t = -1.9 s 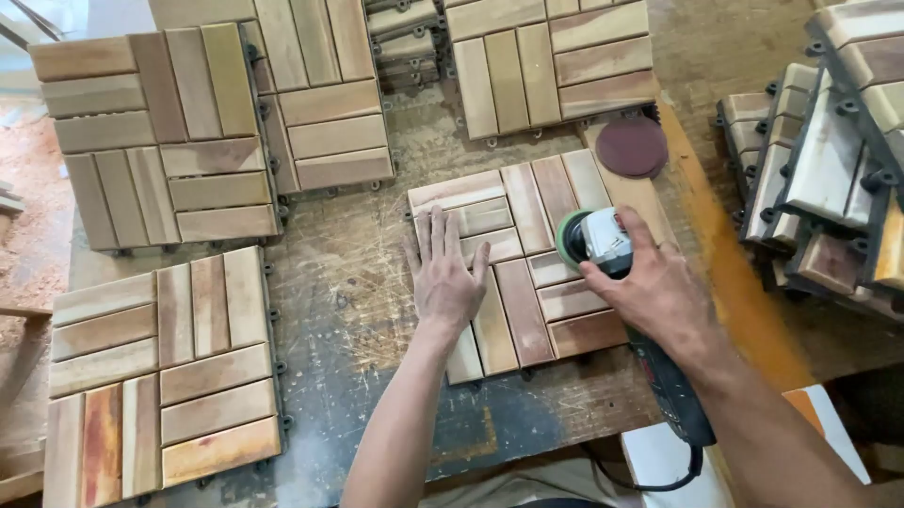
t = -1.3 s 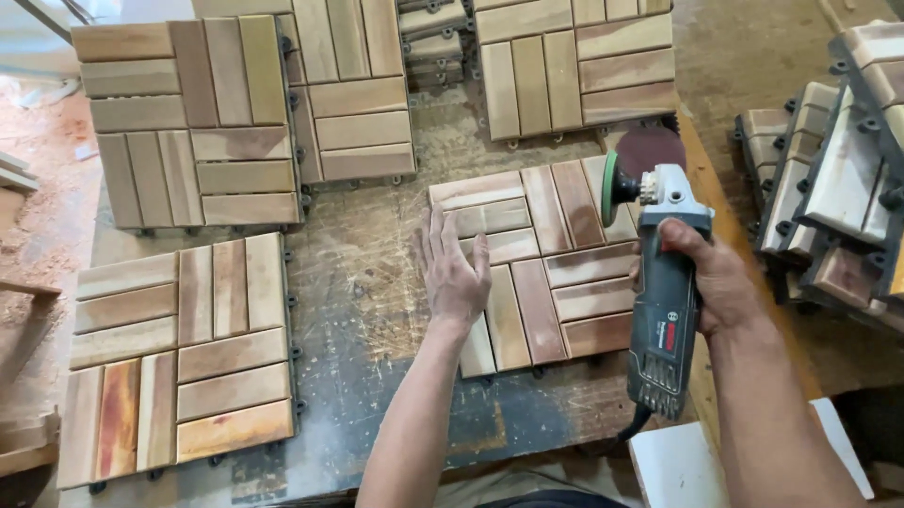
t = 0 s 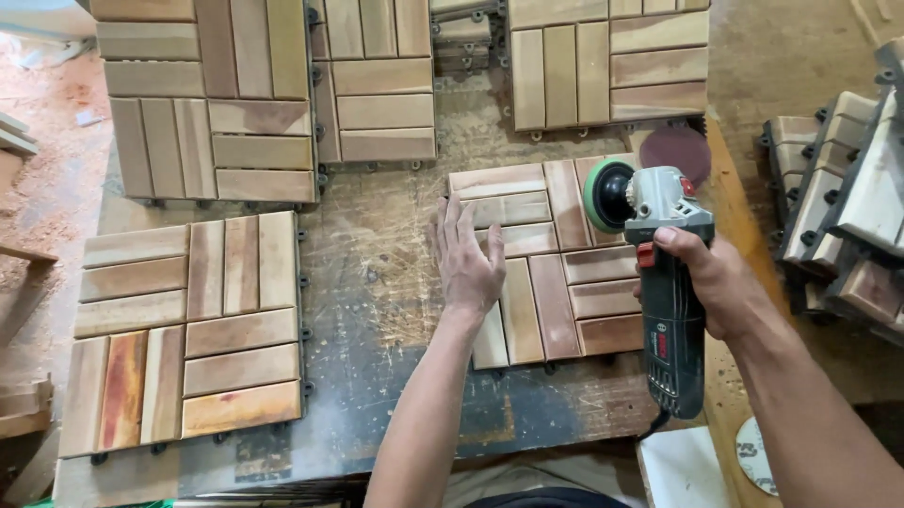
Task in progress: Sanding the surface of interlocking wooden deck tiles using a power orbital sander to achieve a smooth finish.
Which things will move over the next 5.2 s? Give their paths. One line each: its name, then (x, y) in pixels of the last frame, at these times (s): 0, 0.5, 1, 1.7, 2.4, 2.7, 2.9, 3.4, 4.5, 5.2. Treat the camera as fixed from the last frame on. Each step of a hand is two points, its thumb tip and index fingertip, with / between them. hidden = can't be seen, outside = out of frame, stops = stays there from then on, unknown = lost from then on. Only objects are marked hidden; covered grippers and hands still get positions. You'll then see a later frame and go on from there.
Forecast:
corded Bosch sander with green pad: (668, 279) (676, 287) (657, 265) (565, 280) (535, 249) (532, 238) (519, 230) (571, 233) (648, 334) (627, 397)
left hand: (494, 229)/(474, 202) (499, 239)/(463, 207) (498, 259)/(450, 228) (450, 264)/(424, 237) (458, 259)/(430, 232) (453, 263)/(426, 234) (452, 263)/(423, 235) (460, 259)/(430, 231) (478, 251)/(456, 220) (461, 253)/(456, 220)
right hand: (658, 233)/(646, 241) (636, 228)/(691, 225) (596, 206)/(678, 196) (500, 260)/(558, 222) (475, 216)/(531, 187) (472, 205)/(527, 178) (459, 201)/(516, 170) (514, 199)/(573, 173) (589, 298)/(653, 267) (564, 383)/(621, 335)

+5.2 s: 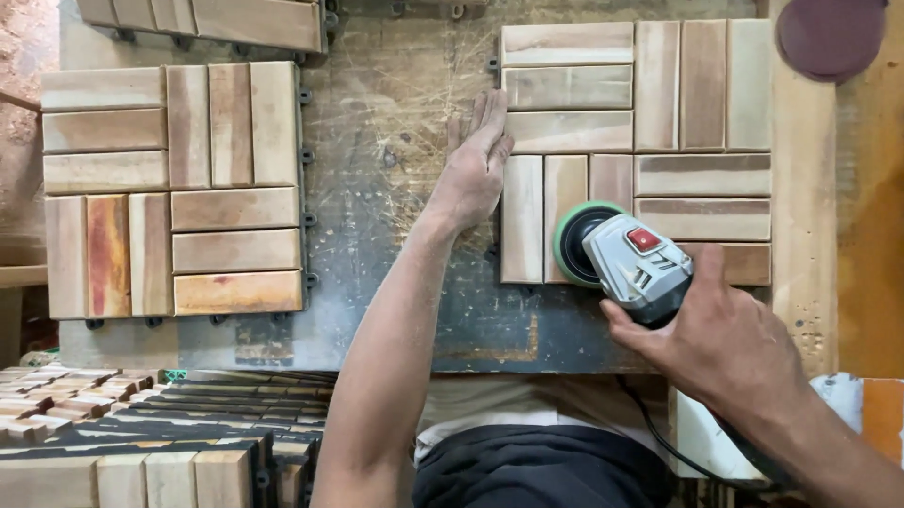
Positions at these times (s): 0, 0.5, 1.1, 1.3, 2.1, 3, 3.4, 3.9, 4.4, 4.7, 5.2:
corded Bosch sander with green pad: (685, 341) (636, 356) (795, 306) (813, 332) (679, 363) (737, 272) (800, 223) (743, 225) (663, 237) (644, 241) (622, 268)
left hand: (502, 141)/(501, 95) (501, 142)/(504, 94) (499, 141)/(500, 92) (499, 142)/(499, 96) (500, 140)/(498, 94) (510, 135)/(501, 95) (514, 136)/(500, 94) (514, 133)/(501, 93) (492, 110)/(504, 88) (479, 104)/(502, 89) (472, 100)/(505, 90)
right hand: (609, 315)/(694, 267) (560, 341)/(634, 281) (735, 242)/(848, 251) (755, 263)/(870, 260) (608, 333)/(694, 288) (677, 211)/(781, 193) (757, 138)/(879, 145) (692, 149)/(799, 141) (597, 175)/(696, 152) (569, 189)/(659, 159) (550, 220)/(633, 177)

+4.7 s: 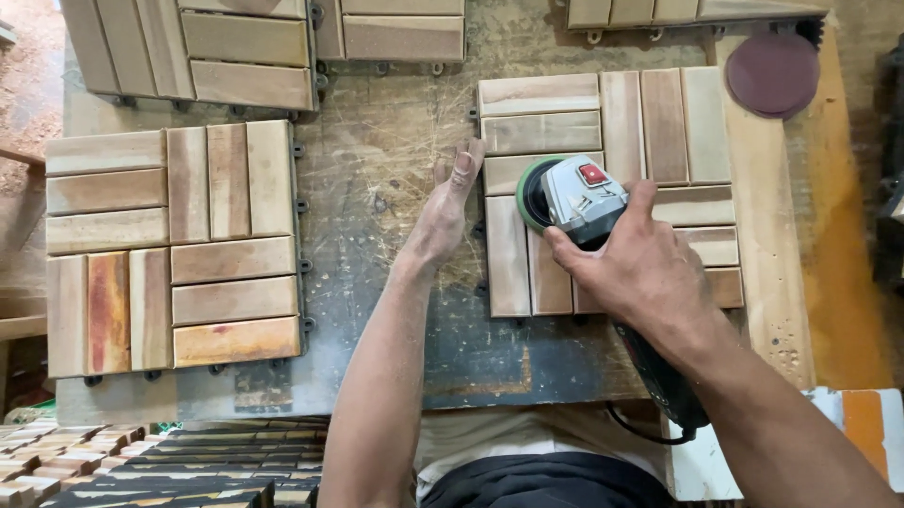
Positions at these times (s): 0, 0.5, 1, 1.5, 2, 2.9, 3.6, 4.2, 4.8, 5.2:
corded Bosch sander with green pad: (621, 277) (604, 302) (598, 315) (685, 343) (761, 338) (708, 326) (790, 261) (719, 292) (695, 362) (822, 372)
left hand: (460, 161)/(481, 139) (453, 160)/(484, 141) (430, 170)/(476, 139) (556, 156)/(536, 100) (621, 111)/(593, 66) (609, 75)/(598, 75) (604, 76)/(595, 74) (609, 76)/(596, 73) (662, 149)/(651, 77) (662, 148)/(652, 77)
right hand: (548, 232)/(628, 199) (533, 261)/(607, 216) (530, 284)/(593, 237) (620, 308)/(695, 271) (707, 288)/(804, 278) (665, 300)/(751, 260) (748, 202)/(857, 205) (659, 254)/(753, 240) (681, 308)/(775, 320) (739, 327)/(826, 328)

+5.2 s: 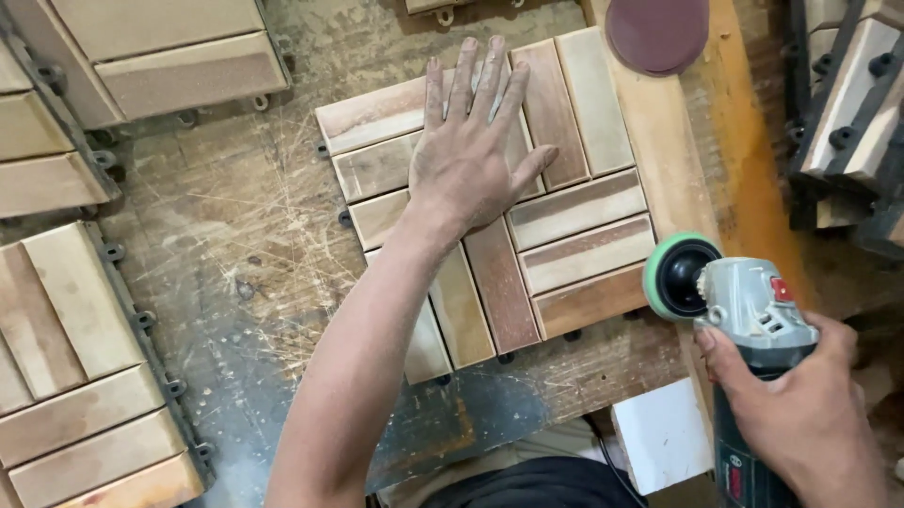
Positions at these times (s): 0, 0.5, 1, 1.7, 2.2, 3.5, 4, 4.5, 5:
corded Bosch sander with green pad: (760, 378) (640, 400) (717, 313) (696, 321) (730, 372) (559, 475) (607, 425) (580, 423) (569, 405)
square wooden slatted deck tile: (504, 212) (505, 205) (500, 212) (457, 199) (456, 196) (403, 296) (396, 301) (402, 299) (405, 296)
left hand: (556, 149)/(526, 62) (536, 153)/(522, 84) (523, 303)/(460, 236) (412, 340)/(379, 249) (515, 78)/(467, 41) (374, 351)/(309, 314) (378, 377)/(290, 353) (380, 378)/(295, 354) (384, 377)/(300, 348)
right hand: (671, 346)/(759, 317) (579, 380)/(661, 326) (662, 239)/(762, 226) (629, 278)/(706, 210) (675, 341)/(743, 269) (515, 479)/(540, 370) (523, 434)/(569, 321) (523, 415)/(568, 309) (506, 381)/(556, 281)

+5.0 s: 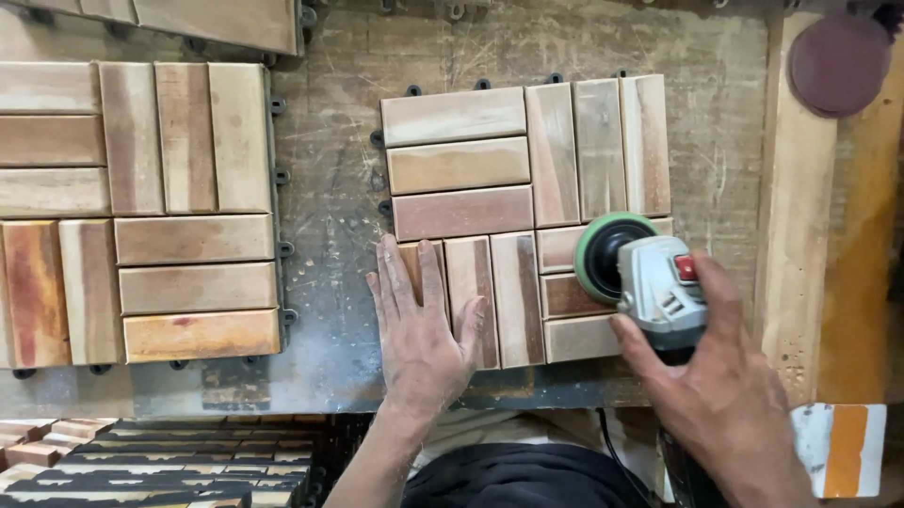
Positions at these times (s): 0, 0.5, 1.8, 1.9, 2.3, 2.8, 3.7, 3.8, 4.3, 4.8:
corded Bosch sander with green pad: (678, 367) (700, 348) (661, 339) (636, 342) (738, 319) (699, 349) (732, 343) (725, 346) (653, 387) (634, 393)
left hand: (480, 300)/(423, 244) (493, 304)/(427, 241) (517, 316)/(441, 235) (516, 316)/(439, 236) (515, 317)/(438, 237) (535, 295)/(460, 226) (569, 305)/(548, 239) (560, 373)/(558, 310) (480, 273)/(454, 219) (478, 273)/(454, 220)
right hand: (621, 328)/(695, 253) (647, 296)/(722, 231) (606, 284)/(679, 210) (571, 299)/(640, 211) (699, 251)/(782, 210) (649, 301)/(729, 234) (683, 290)/(771, 227) (677, 294)/(762, 229) (599, 369)/(670, 274) (578, 380)/(641, 281)

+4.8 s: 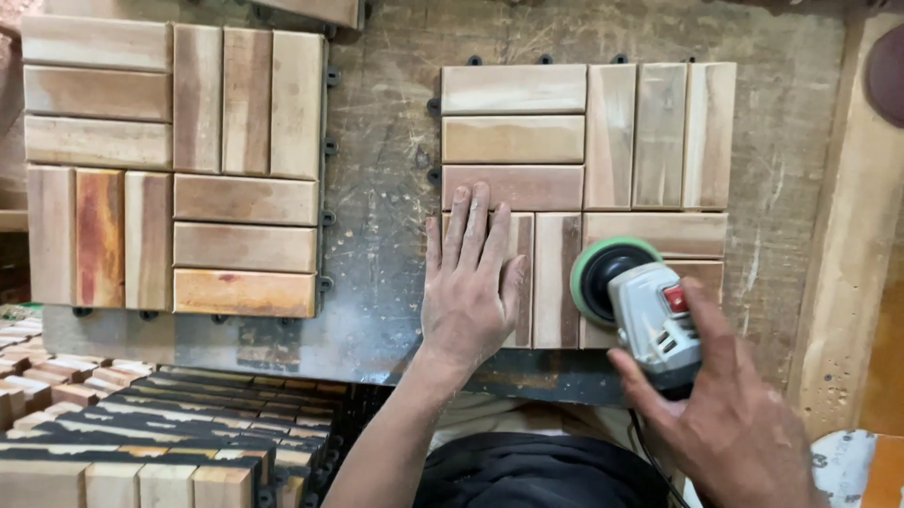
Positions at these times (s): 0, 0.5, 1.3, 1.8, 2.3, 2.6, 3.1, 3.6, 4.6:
corded Bosch sander with green pad: (675, 392) (674, 416) (639, 454) (736, 418) (821, 375) (701, 354) (702, 347) (727, 323) (757, 321)
left hand: (523, 257)/(504, 202) (522, 256)/(504, 201) (505, 259)/(498, 207) (544, 265)/(508, 200) (519, 256)/(509, 200) (514, 258)/(512, 200) (519, 255)/(512, 201) stops
right hand: (616, 374)/(692, 280) (622, 401)/(692, 308) (582, 433)/(649, 348) (674, 375)/(766, 295) (785, 293)/(873, 264) (641, 292)/(718, 217) (640, 288)/(712, 210) (672, 252)/(759, 187) (706, 247)/(789, 184)

